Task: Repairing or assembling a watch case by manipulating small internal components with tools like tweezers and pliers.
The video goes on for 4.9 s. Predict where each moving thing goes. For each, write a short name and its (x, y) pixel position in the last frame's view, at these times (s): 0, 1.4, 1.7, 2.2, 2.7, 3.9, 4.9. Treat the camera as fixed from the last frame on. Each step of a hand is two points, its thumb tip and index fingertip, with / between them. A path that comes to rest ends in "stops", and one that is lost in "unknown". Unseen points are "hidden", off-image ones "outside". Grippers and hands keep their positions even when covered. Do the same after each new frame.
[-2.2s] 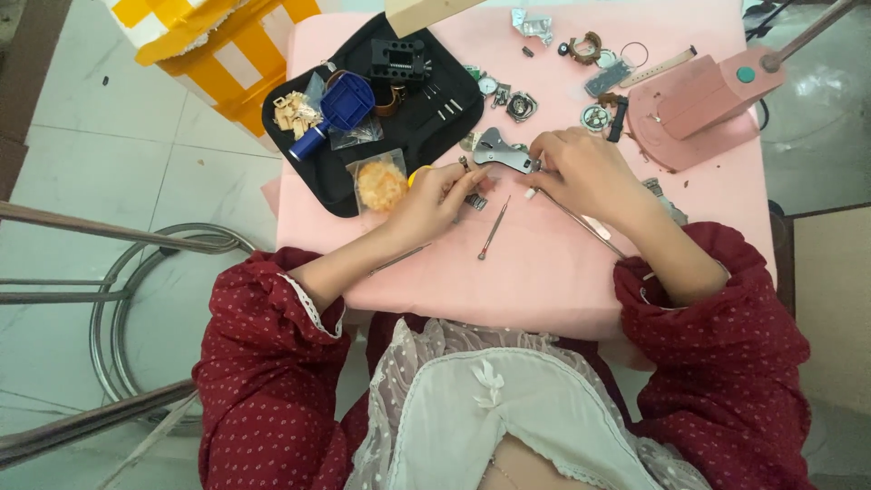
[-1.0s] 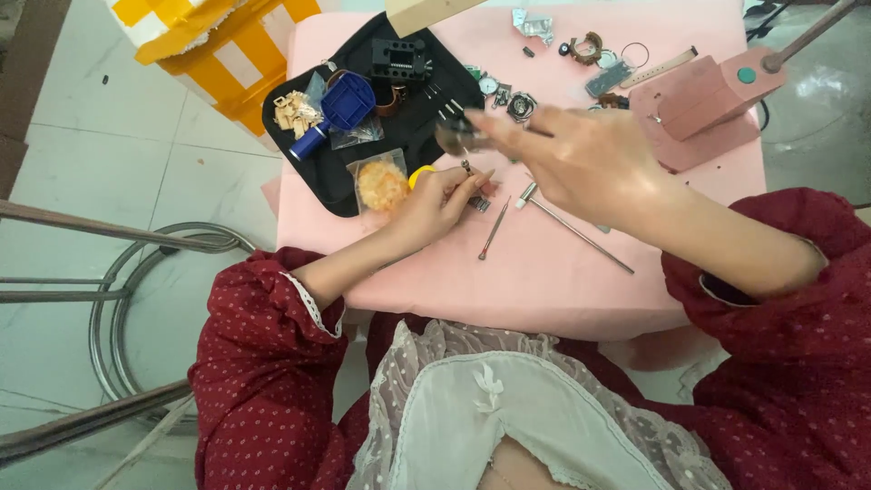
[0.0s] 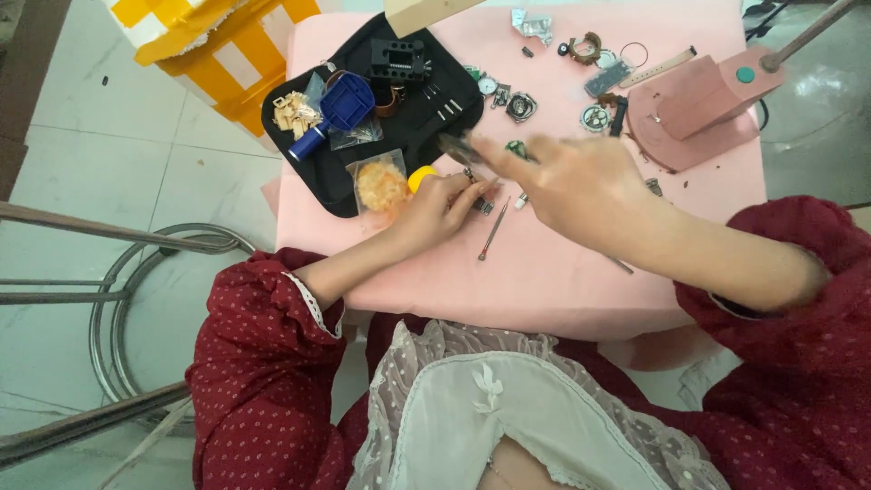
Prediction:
steel watch case opener wrench: (483, 161) (519, 130) (520, 133) (502, 147) (494, 164) (510, 172) (518, 193)
left hand: (485, 187)/(488, 195) (492, 175)/(487, 196) (495, 177)/(491, 198) (494, 186)/(497, 201) (495, 185)/(487, 207) (508, 203)/(508, 201) (506, 207)/(508, 208)
right hand: (544, 170)/(478, 144) (532, 144)/(518, 118) (534, 148)/(521, 124) (525, 159)/(502, 141) (526, 179)/(492, 160) (543, 190)/(514, 172) (550, 214)/(523, 195)

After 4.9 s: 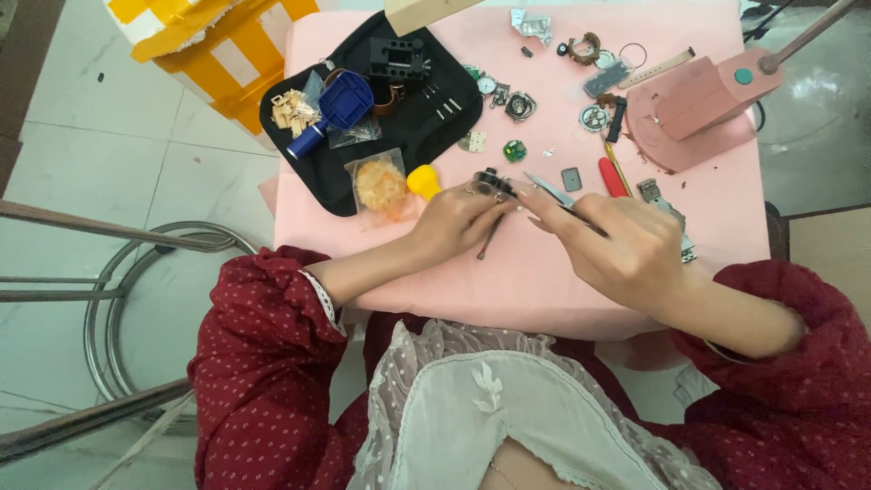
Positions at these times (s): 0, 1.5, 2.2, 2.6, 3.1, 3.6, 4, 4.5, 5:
steel watch case opener wrench: (517, 195) (530, 202) (539, 200) (532, 203) (528, 201) (531, 205) (532, 204) (549, 160) (550, 157)
right hand: (549, 215)/(523, 196) (566, 227)/(540, 207) (571, 225)/(549, 209) (563, 232)/(540, 214) (565, 227)/(537, 208) (556, 232)/(537, 216) (561, 229)/(535, 212) (572, 181)/(559, 153) (554, 175)/(549, 145)

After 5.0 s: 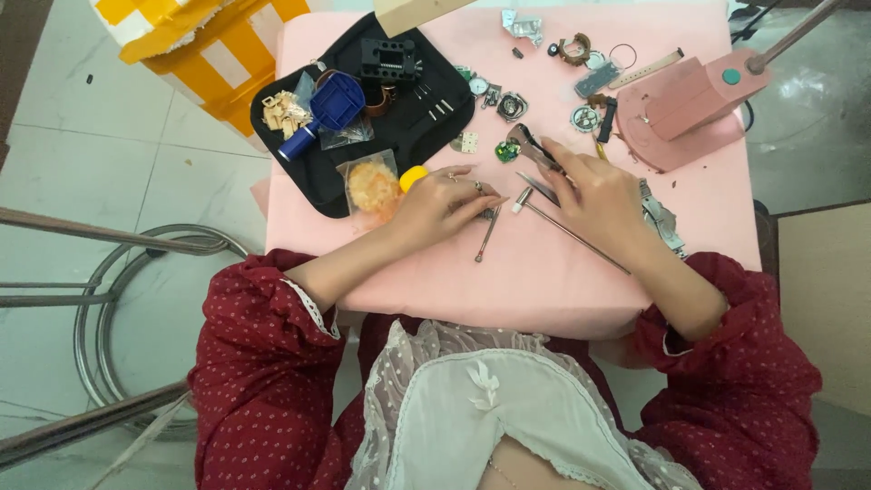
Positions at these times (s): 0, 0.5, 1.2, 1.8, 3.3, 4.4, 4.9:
thin metal pin punch: (480, 188) (475, 184) (469, 166) (516, 153) (506, 171) (497, 178) (497, 185)
metal link watch band: (485, 214) (473, 212) (473, 212) (473, 212) (462, 195) stops
left hand: (497, 201)/(494, 206) (494, 197)/(482, 202) (487, 178)/(474, 173) (457, 225)/(473, 186) (470, 209)/(481, 194) (460, 215)/(465, 191) (461, 211)/(468, 192)
right hand: (547, 174)/(542, 143) (546, 168)/(560, 134) (475, 198)/(486, 148) (508, 173)/(505, 136) (497, 176)/(498, 161) (489, 183)/(486, 171) (490, 187)/(490, 181)

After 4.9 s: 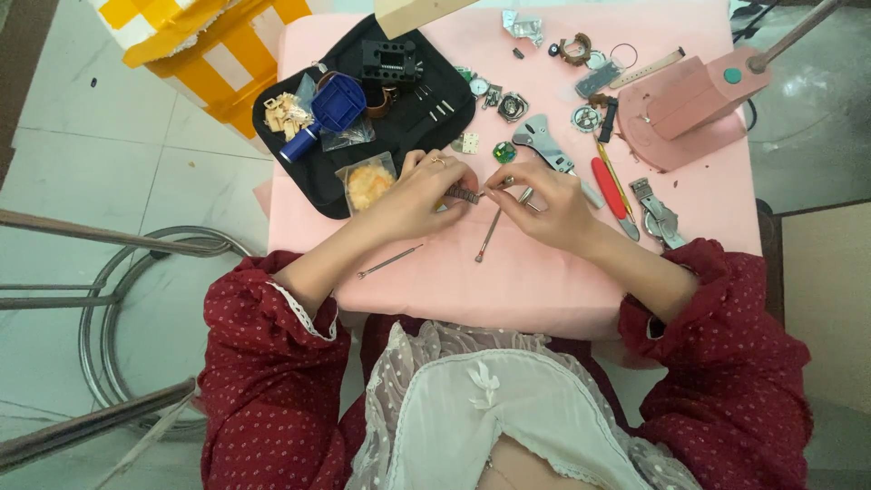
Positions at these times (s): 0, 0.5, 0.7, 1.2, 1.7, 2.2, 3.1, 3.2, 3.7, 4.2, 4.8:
thin metal pin punch: (498, 185) (499, 179) (500, 179) (504, 175) (507, 173) (507, 173) (501, 181) (495, 184) (490, 186) (481, 180) (475, 184)
left hand: (462, 212)/(469, 192) (466, 210)/(479, 182) (470, 210)/(481, 178) (466, 204)/(479, 168) (459, 208)/(471, 185) (459, 205)/(468, 191) stops

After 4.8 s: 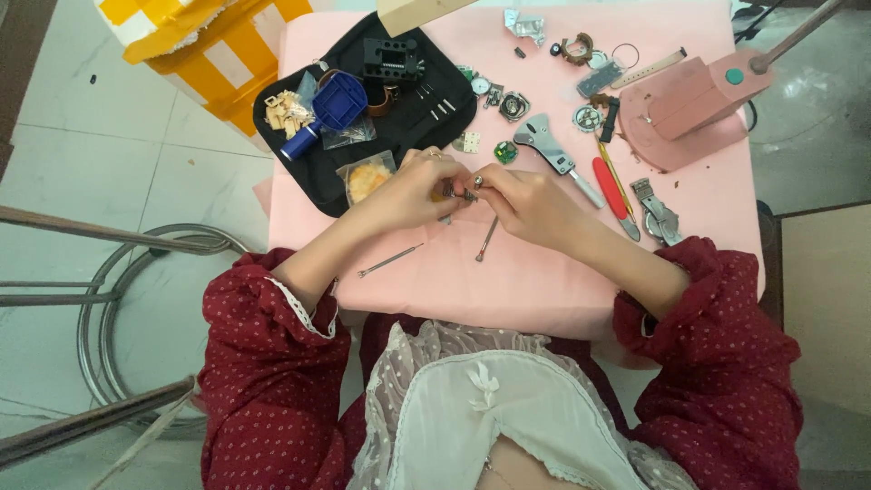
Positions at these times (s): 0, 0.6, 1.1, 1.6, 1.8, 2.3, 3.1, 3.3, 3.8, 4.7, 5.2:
steel watch case opener wrench: (553, 152) (553, 152) (553, 152) (553, 152) (553, 152) (553, 152) (553, 152) (548, 152) (546, 150) (504, 175) (496, 179)
left hand: (459, 206)/(469, 193) (461, 209)/(460, 196) (447, 200)/(473, 164) (474, 174)/(493, 151) (474, 173)/(491, 157) (472, 183)/(483, 178) (477, 188)/(482, 189) stops
right hand: (478, 190)/(478, 186) (471, 187)/(465, 181) (473, 186)/(467, 178) (472, 186)/(473, 185) (469, 186)/(474, 184) (553, 144)/(558, 133) (574, 188)/(577, 143) (578, 171)/(574, 146) (565, 142)/(570, 143) (530, 179)/(533, 167) (519, 182)/(524, 169)

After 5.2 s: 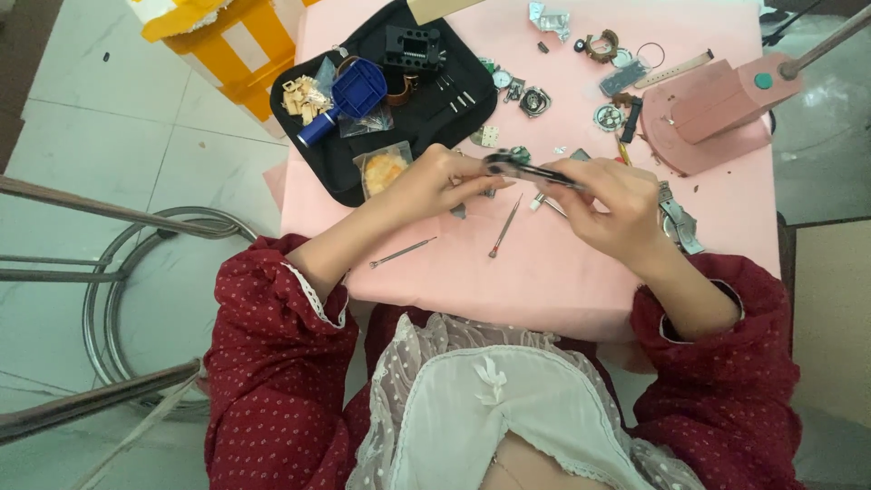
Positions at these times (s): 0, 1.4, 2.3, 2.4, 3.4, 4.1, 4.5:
right hand: (541, 179)/(548, 166) (550, 179)/(555, 172) (534, 179)/(539, 173) (529, 184)/(534, 176) (525, 185)/(532, 179) stops

